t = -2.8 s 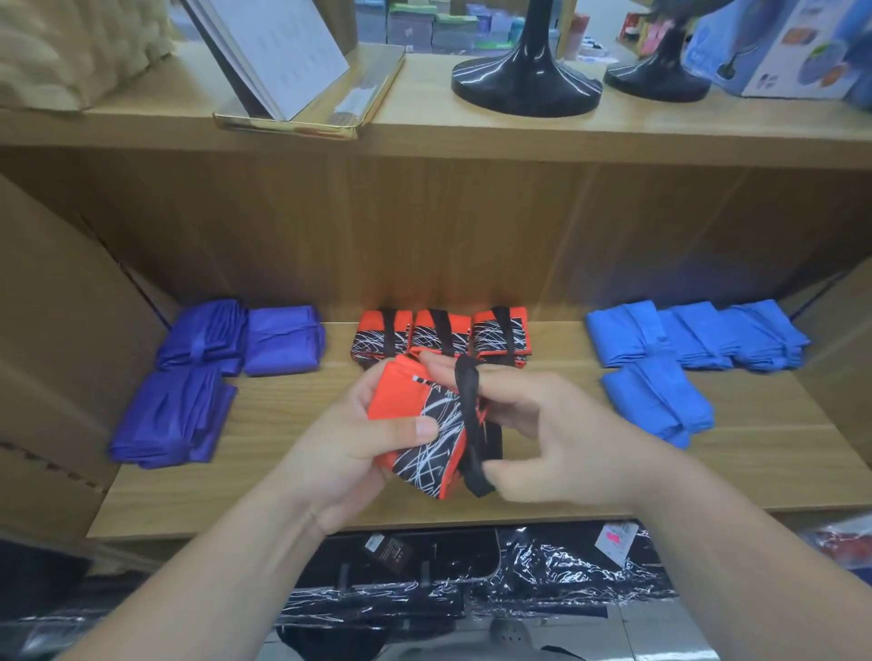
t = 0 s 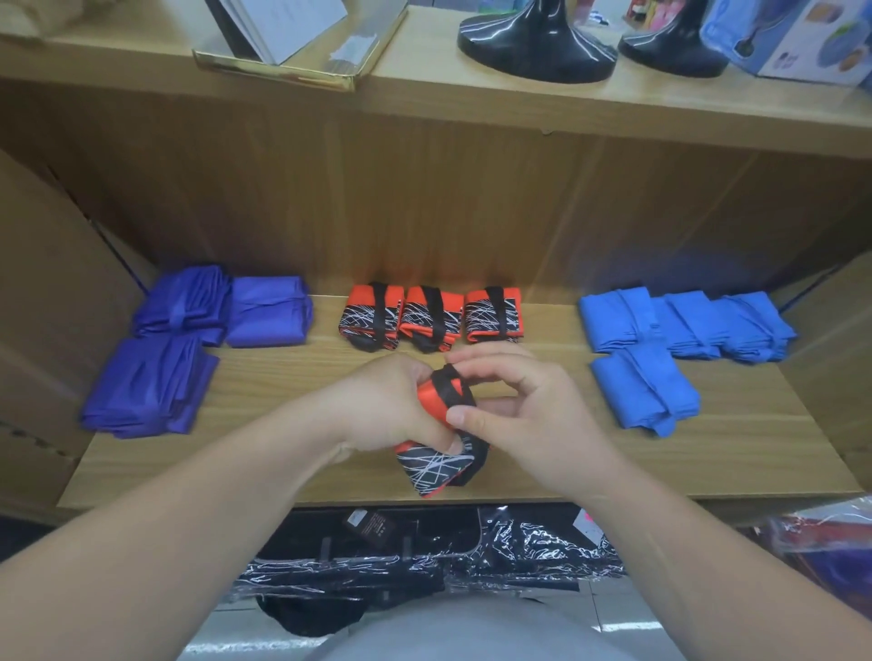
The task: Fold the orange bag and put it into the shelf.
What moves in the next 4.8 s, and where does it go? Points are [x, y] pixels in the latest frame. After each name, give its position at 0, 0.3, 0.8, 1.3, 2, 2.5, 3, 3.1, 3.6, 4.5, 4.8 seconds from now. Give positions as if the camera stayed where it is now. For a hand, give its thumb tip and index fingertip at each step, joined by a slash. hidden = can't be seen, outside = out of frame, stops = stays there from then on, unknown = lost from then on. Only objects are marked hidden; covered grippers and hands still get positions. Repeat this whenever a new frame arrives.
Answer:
orange bag with black pattern and straps: [441, 433] [452, 404] [453, 404] [456, 389] [462, 396] [441, 396] [395, 385] [385, 377] [364, 364] [397, 385] hidden
left hand: [465, 457]/[447, 424] [463, 387]/[452, 342] [453, 398]/[477, 335] [461, 389]/[437, 356] [474, 384]/[425, 369] [436, 379]/[422, 362] [389, 377]/[371, 341] [387, 390]/[369, 345] [368, 405]/[373, 371] [557, 470]/[529, 433] [864, 654]/[812, 596]
right hand: [451, 414]/[448, 380] [474, 378]/[470, 348] [473, 382]/[461, 359] [478, 377]/[484, 354] [457, 377]/[461, 333] [454, 382]/[470, 354] [409, 385]/[423, 354] [402, 377]/[419, 353] [393, 370]/[397, 357] [646, 503]/[643, 490] outside

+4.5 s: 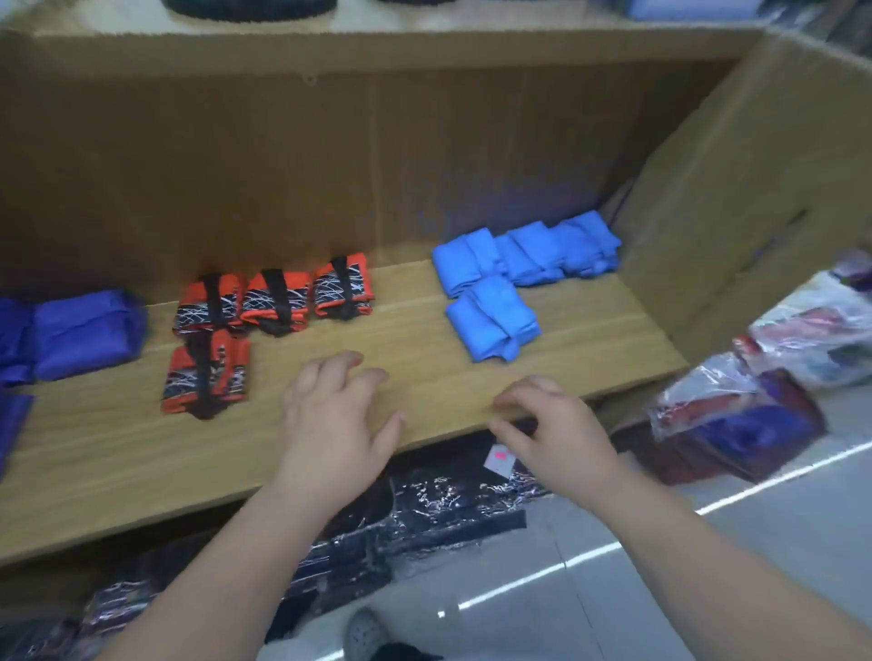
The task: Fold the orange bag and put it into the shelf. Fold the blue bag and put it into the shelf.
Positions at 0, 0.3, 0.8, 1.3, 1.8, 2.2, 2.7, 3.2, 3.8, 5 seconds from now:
dark blue tote bag: [753, 429] [753, 429] [753, 429] [753, 429] [753, 429] [736, 412] [730, 423] [769, 372] outside outside
left hand: [396, 415]/[377, 388] [684, 498]/[649, 464] outside outside/[855, 378] [815, 368]/[785, 365] [738, 385]/[711, 372] [716, 393]/[710, 393] [769, 342]/[767, 340] outside outside
right hand: [491, 423]/[495, 413] [779, 535]/[768, 516] outside outside outside/[864, 374] [770, 380]/[757, 369] [770, 387]/[767, 387] [833, 338]/[829, 336] outside outside

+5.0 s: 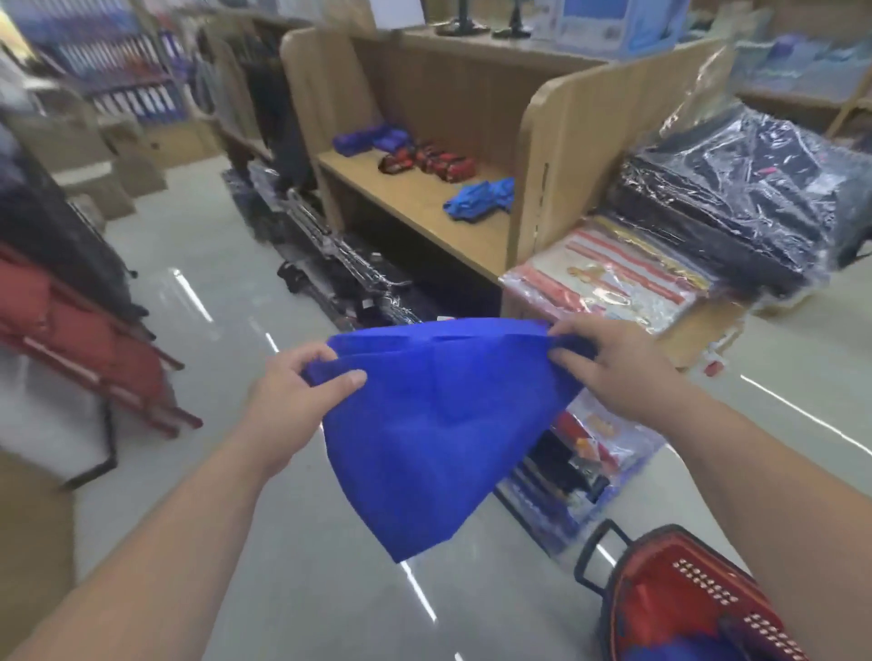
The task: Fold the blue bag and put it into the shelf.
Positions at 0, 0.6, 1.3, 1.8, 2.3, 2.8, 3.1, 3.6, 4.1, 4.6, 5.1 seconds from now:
dark blue tote bag: [436, 416] [325, 350] [254, 238] [296, 179] [331, 171] [377, 170] [381, 177] [388, 157] [395, 188] [397, 180] [415, 194]
left hand: [367, 376]/[349, 378] [244, 306]/[247, 291] [177, 224]/[173, 214] [215, 194]/[214, 192] [270, 134]/[266, 129] [308, 158]/[306, 153] [319, 161]/[318, 157] [329, 148]/[324, 143] [339, 161]/[341, 153] [342, 159]/[346, 151] [346, 181]/[356, 175]
right hand: [554, 357]/[550, 350] [338, 216]/[339, 197] [329, 244]/[336, 249] [376, 175]/[368, 180] [376, 186]/[375, 182] [431, 173]/[431, 173] [392, 173]/[397, 193] [397, 150]/[389, 156] [402, 183]/[412, 196] [401, 182]/[416, 168] [409, 212]/[418, 206]

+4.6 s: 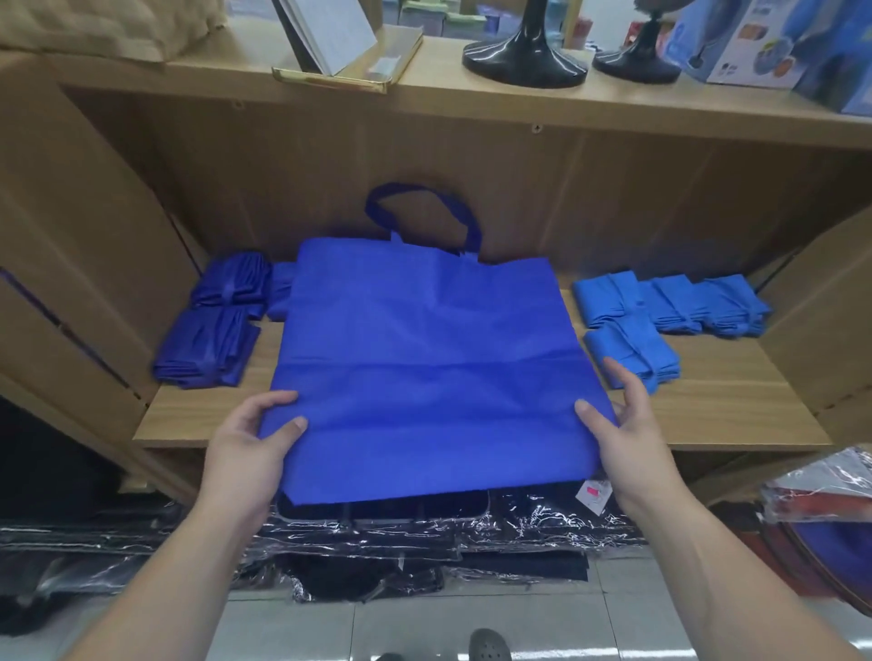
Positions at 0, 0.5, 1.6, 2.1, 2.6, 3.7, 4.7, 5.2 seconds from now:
dark blue tote bag: [433, 371] [433, 363] [435, 373] [429, 343] [422, 362] [427, 345] [431, 378] [433, 370]
left hand: [304, 416]/[299, 394] [338, 449]/[333, 416] [309, 418]/[312, 426] [300, 374]/[294, 376] [298, 472]/[327, 424] [313, 393]/[308, 387] [311, 394]/[299, 385] [322, 376]/[294, 364]
right hand: [579, 402]/[594, 362] [554, 423]/[556, 403] [574, 428]/[580, 438] [577, 391]/[585, 400] [548, 461]/[537, 426] [536, 393]/[544, 379] [559, 419]/[573, 412] [547, 386]/[569, 379]

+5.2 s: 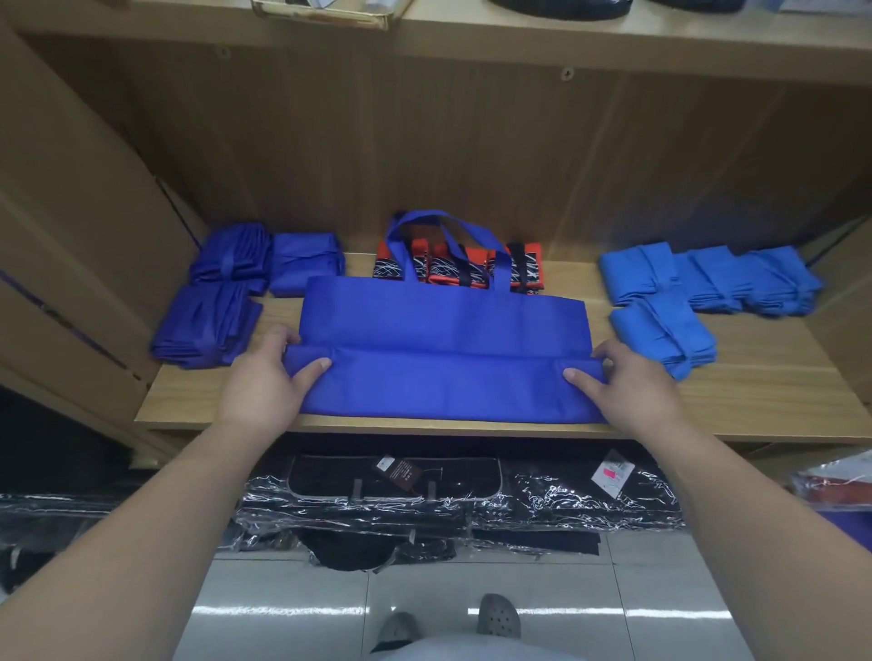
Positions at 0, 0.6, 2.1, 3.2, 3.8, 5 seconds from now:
dark blue tote bag: [444, 352] [447, 356] [446, 386] [438, 396] [490, 366] [508, 359]
left hand: [326, 358]/[296, 345] [339, 406]/[329, 384] [330, 361]/[312, 359] [314, 395]/[314, 398] [423, 316]/[421, 313] [568, 437]/[539, 377]
right hand: [567, 370]/[592, 362] [555, 427]/[564, 384] [566, 365]/[573, 363] [453, 435]/[442, 384] [501, 424]/[496, 385] [574, 396]/[568, 354]

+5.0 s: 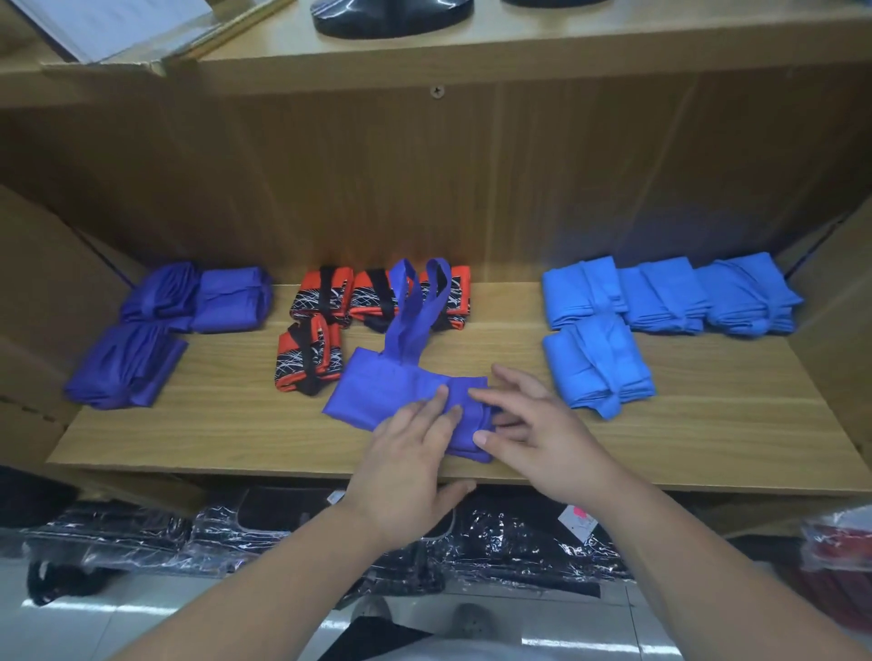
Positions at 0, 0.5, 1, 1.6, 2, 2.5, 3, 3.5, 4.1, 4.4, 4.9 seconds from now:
dark blue tote bag: [406, 397] [433, 403] [455, 439] [444, 432] [438, 429] [428, 424] [430, 430] [435, 435] [417, 401] [397, 398] [420, 416]
left hand: [472, 484]/[453, 414] [461, 484]/[463, 444] [437, 450]/[443, 417] [423, 404]/[429, 418] [411, 389]/[406, 379] [419, 406]/[411, 354] [434, 500]/[428, 402] [427, 467]/[426, 409] [405, 401]/[403, 364] [391, 375]/[379, 354] [423, 414]/[406, 356]
right hand: [474, 439]/[468, 392] [471, 514]/[472, 446] [454, 504]/[436, 408] [465, 405]/[456, 381] [449, 402]/[464, 408] [445, 396]/[463, 397] [464, 483]/[466, 404] [527, 428]/[504, 416] [545, 396]/[528, 359] [512, 419]/[502, 393] [531, 369]/[556, 378]

